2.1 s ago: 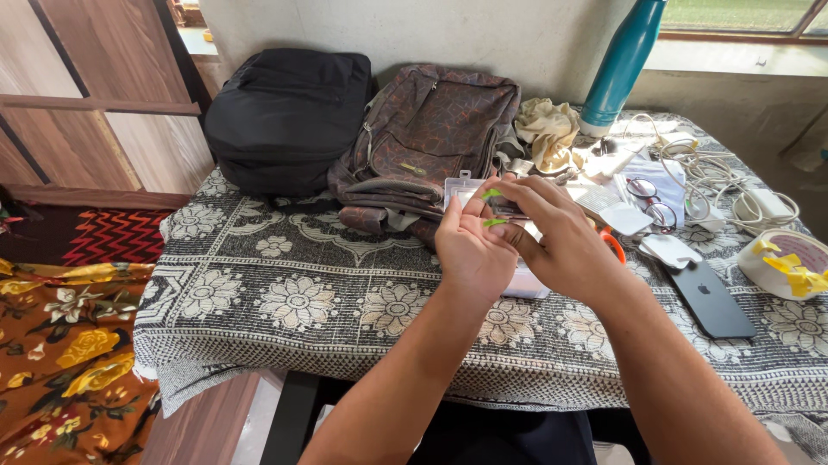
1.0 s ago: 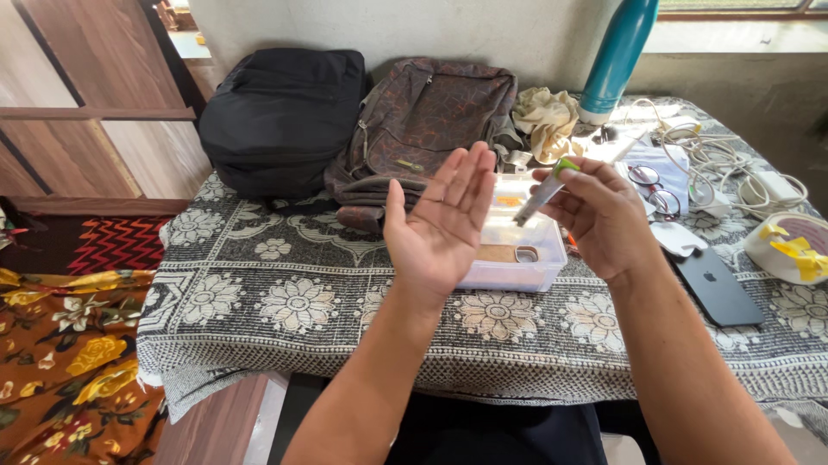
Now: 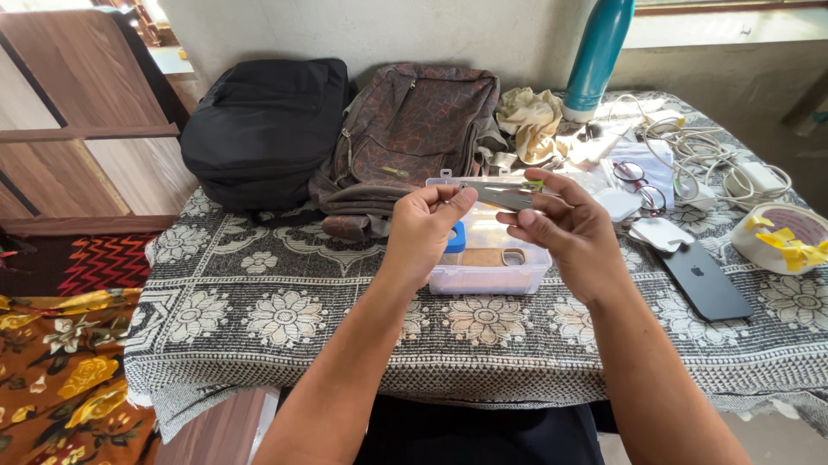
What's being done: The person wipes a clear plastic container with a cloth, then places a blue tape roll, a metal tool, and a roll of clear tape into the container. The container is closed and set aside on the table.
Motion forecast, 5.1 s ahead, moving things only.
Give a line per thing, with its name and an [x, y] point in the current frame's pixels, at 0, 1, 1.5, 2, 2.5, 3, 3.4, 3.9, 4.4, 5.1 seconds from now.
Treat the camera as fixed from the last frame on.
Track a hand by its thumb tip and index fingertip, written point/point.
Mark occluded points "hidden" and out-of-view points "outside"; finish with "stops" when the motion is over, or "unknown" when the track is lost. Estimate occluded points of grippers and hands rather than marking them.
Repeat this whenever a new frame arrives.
metal stapler with green tips: [502, 195] [499, 245] [497, 255] [495, 247] stops
left hand: [469, 192]/[471, 197] [461, 215]/[459, 205] [451, 212]/[452, 204] [458, 220]/[457, 210] [457, 221]/[455, 210] [342, 187]/[412, 166] [351, 178]/[432, 165] [426, 197]/[440, 170] [461, 225]/[459, 211] [458, 225]/[459, 213]
right hand: [527, 215]/[529, 177] [511, 260]/[519, 228] [519, 269]/[521, 245] [521, 257]/[535, 243] [510, 258]/[524, 221] [464, 219]/[474, 213] [423, 238]/[414, 217] [525, 181]/[527, 177] [592, 214]/[596, 215] [559, 240]/[565, 227]

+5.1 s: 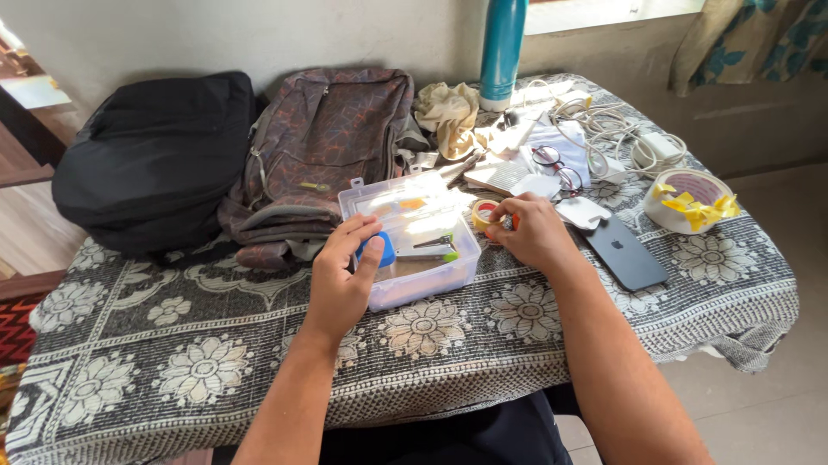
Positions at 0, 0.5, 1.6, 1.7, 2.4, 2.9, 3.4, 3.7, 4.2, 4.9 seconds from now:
large roll of clear tape: [684, 200] [684, 200] [690, 195] [695, 198] [537, 159] [417, 214] [387, 215] [392, 215] [373, 216] [380, 216]
crumpled yellow tape scraps: [693, 209] [693, 209] [727, 204] [730, 206] [567, 166] [439, 189] [409, 197] [416, 197] [394, 198] [400, 198]
left hand: [379, 241]/[380, 227] [380, 241]/[382, 228] [577, 267]/[582, 221] [571, 267]/[571, 220] [545, 227]/[507, 161] [427, 256]/[421, 198] [398, 261]/[390, 236] [400, 260]/[398, 240] [393, 257]/[375, 234] [395, 260]/[379, 241]
right hand: [489, 235]/[494, 221] [537, 184]/[547, 165] [639, 210]/[658, 179] [651, 210]/[663, 182] [544, 189]/[550, 154] [445, 241]/[431, 214] [434, 242]/[428, 220] [419, 251]/[412, 236] [466, 199]/[460, 196] [441, 211]/[438, 205]

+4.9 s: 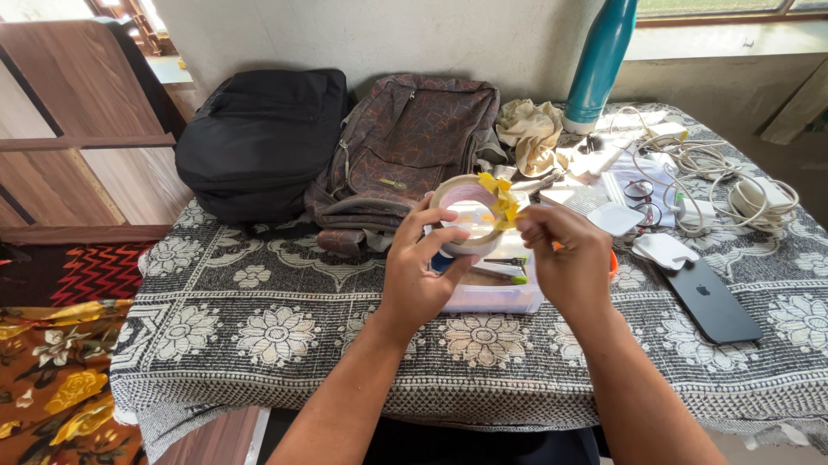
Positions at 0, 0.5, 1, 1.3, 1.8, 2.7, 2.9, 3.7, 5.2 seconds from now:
large roll of clear tape: [468, 216] [470, 216] [479, 215] [476, 212] [490, 225] [502, 233] [499, 233] [485, 223] [485, 224]
crumpled yellow tape scraps: [501, 200] [507, 199] [516, 195] [527, 191] [530, 200] [539, 206] [571, 186] [762, 272] [763, 275]
left hand: [474, 261]/[463, 239] [475, 264]/[466, 242] [480, 263]/[474, 244] [474, 260]/[470, 244] [479, 269]/[482, 256] [481, 273]/[486, 265] [485, 276]/[486, 263] [482, 269]/[478, 252] [480, 271]/[475, 245]
right hand: [528, 221]/[525, 214] [518, 227]/[520, 205] [538, 215]/[531, 214] [583, 190]/[575, 194] [530, 209]/[534, 205] [543, 209]/[535, 201] [571, 198]/[572, 187] [759, 268]/[770, 261] [518, 239]/[526, 190]

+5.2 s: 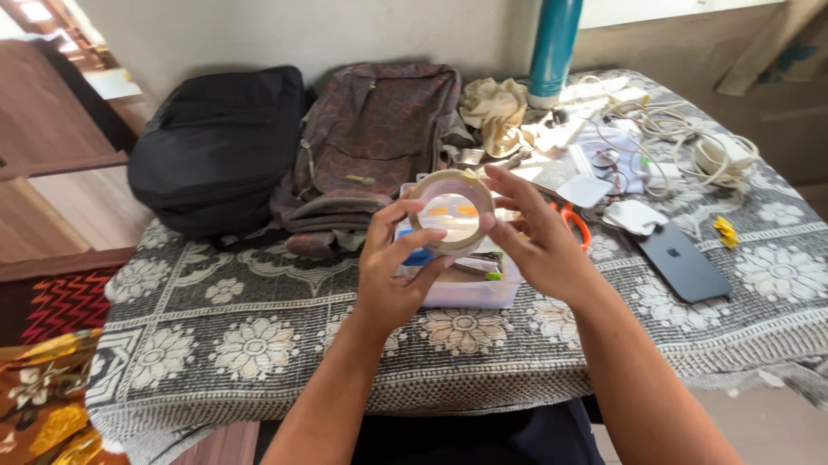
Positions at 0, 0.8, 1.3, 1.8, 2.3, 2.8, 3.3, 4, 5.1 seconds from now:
large roll of clear tape: [450, 212] [456, 228] [453, 224] [470, 236] [452, 221] [455, 224] [455, 223] [459, 242] [453, 208]
left hand: [450, 260]/[441, 234] [443, 269]/[431, 232] [446, 271]/[430, 239] [459, 281]/[450, 257] [448, 265]/[434, 238] [450, 268]/[438, 239] [450, 266]/[436, 239] [436, 272]/[428, 225] [442, 258]/[404, 192]
right hand: [484, 223]/[489, 172] [473, 263]/[497, 166] [475, 268]/[489, 181] [538, 185]/[528, 191] [723, 209]/[743, 184] [728, 229]/[730, 227] [716, 225]/[728, 218] [478, 257]/[465, 200] [488, 220]/[489, 176]

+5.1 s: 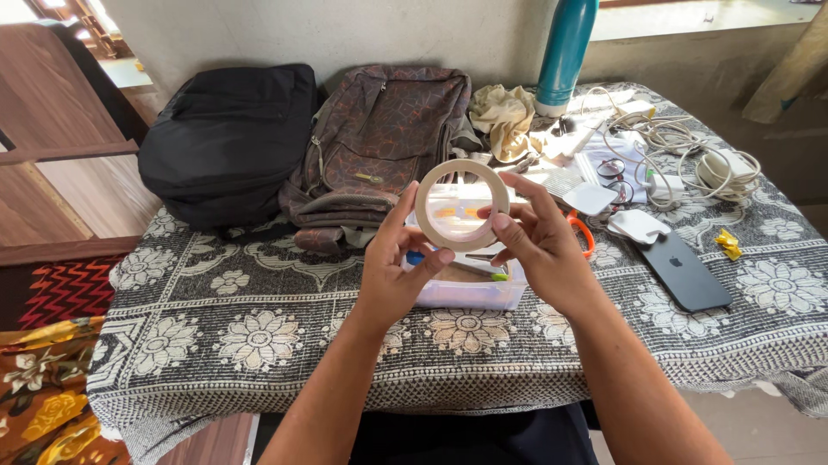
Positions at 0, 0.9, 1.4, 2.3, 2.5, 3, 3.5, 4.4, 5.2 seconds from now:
large roll of clear tape: [462, 205] [481, 252] [480, 258] [477, 245] [489, 233] [475, 253] [479, 242] [494, 241] [561, 299]
left hand: [449, 255]/[414, 189] [440, 242]/[444, 214] [445, 248]/[450, 232] [457, 270]/[449, 219] [455, 266]/[448, 215] [433, 239]/[436, 217] [444, 252]/[440, 222] [459, 265]/[450, 219] [410, 230]/[408, 216]
right hand: [496, 218]/[498, 176] [500, 238]/[496, 204] [496, 243]/[493, 219] [503, 228]/[503, 211] [512, 223]/[515, 198] [487, 252]/[485, 228] [507, 234]/[501, 207] [519, 221]/[515, 197] [578, 235]/[578, 226]

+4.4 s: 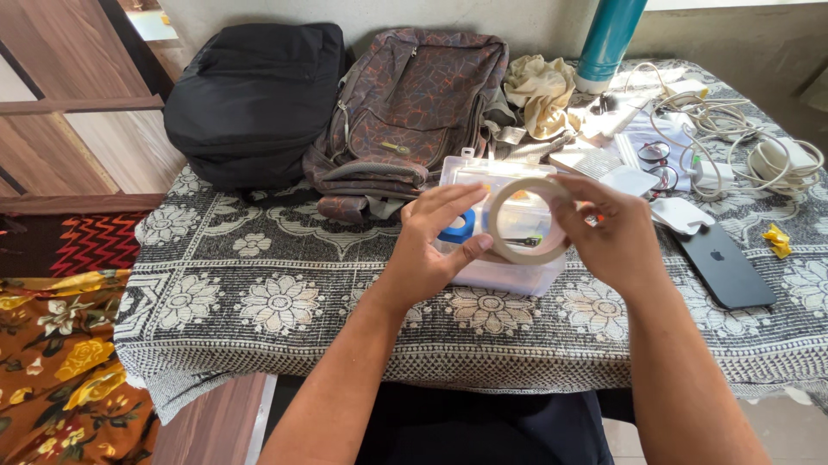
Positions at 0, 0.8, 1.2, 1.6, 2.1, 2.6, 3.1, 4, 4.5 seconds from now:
clear plastic container with hinged lid: [501, 235] [501, 235] [493, 221] [489, 216] [493, 218] [498, 231] [496, 240] [499, 245] [499, 251]
large roll of clear tape: [530, 221] [600, 287] stops
left hand: [491, 243]/[483, 195] [438, 205]/[436, 189] [433, 205]/[425, 189] [427, 203]/[421, 186] [432, 203]/[427, 178] [426, 194]/[433, 186] [458, 218]/[455, 193] [456, 267]/[455, 254] [454, 272]/[463, 247]
right hand: [557, 202]/[554, 176] [616, 221]/[616, 211] [555, 222]/[556, 203] [551, 217]/[548, 190] [551, 214]/[554, 180] [557, 212]/[555, 199] [558, 210]/[551, 194] [549, 272]/[549, 258] [551, 281]/[547, 264]

